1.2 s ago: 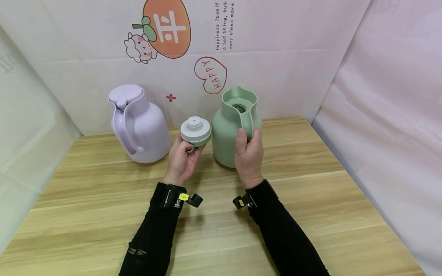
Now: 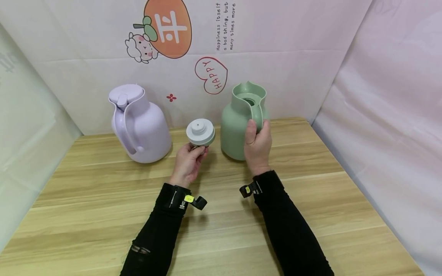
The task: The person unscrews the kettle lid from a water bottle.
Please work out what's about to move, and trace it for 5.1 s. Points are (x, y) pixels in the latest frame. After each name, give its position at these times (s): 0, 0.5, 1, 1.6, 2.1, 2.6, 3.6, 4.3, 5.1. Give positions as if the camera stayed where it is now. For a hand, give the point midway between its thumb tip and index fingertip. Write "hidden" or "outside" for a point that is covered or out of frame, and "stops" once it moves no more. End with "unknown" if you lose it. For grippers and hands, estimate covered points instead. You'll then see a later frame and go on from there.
green and white kettle lid: (200, 132) (203, 134) (204, 136) (205, 138) (207, 140) (209, 142) stops
left hand: (209, 145) (209, 146) (210, 148) (210, 149) (212, 149) stops
right hand: (257, 122) (260, 119) (263, 116) stops

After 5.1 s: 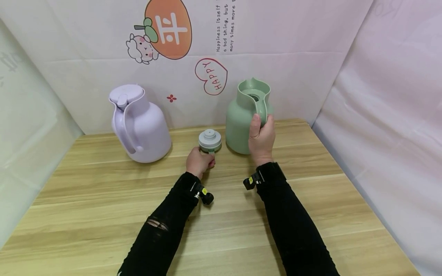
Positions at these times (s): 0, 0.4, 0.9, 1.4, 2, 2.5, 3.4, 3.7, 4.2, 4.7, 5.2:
left hand: (213, 152) (212, 152) (212, 152) (212, 151) (209, 150) (191, 136) (127, 125) (128, 126) (131, 129) (131, 127) (133, 130)
right hand: (262, 117) (262, 116) (262, 117) (262, 116) (261, 116) (265, 117) (219, 137) (210, 145) (204, 152) (204, 152) unknown

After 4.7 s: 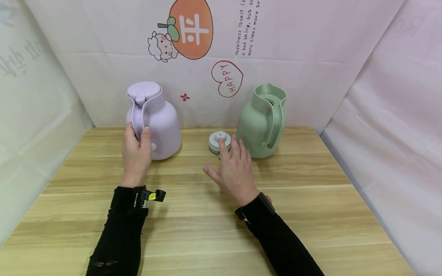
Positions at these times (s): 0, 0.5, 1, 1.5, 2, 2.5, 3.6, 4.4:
lavender kettle: (155, 125) (154, 127) (154, 130) (156, 131) (160, 134) (163, 137) (171, 140) (175, 141)
lavender kettle lid: (144, 91) (143, 94) (144, 97) (146, 98) (151, 101) (155, 104) (165, 107) (170, 109)
left hand: (148, 124) (150, 126) (156, 131) (159, 132) (165, 137) (168, 140) (177, 142) (184, 143)

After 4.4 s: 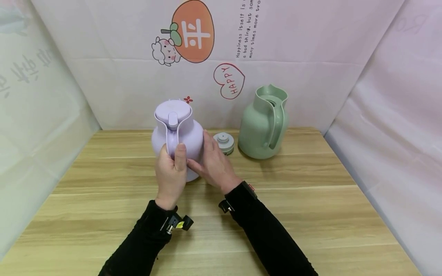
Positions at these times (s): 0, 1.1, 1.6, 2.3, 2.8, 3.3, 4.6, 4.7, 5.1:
lavender kettle: (178, 143) (183, 147) (187, 149) (191, 151) (191, 151) (189, 154) stops
lavender kettle lid: (173, 111) (180, 116) (184, 118) (187, 120) (187, 121) (183, 120) (179, 119) stops
left hand: (186, 144) (194, 152) (198, 157) (201, 159) stops
right hand: (198, 144) (203, 148) (207, 151) (211, 153) (210, 152) (188, 119) (179, 121) stops

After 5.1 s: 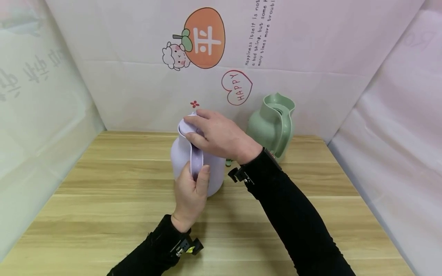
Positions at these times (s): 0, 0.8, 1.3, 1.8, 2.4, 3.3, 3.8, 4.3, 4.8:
right hand: (189, 128) (182, 122) (182, 122) (181, 125) (182, 126) (184, 122) (184, 123) (184, 125) (181, 119)

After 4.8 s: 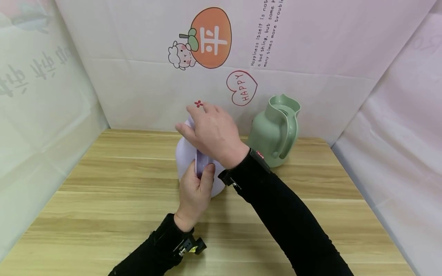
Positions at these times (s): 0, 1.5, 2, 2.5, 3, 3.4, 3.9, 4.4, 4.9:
right hand: (188, 119) (192, 127) (189, 128) (190, 127) (189, 128) (187, 127) (194, 123) (193, 121) (191, 121)

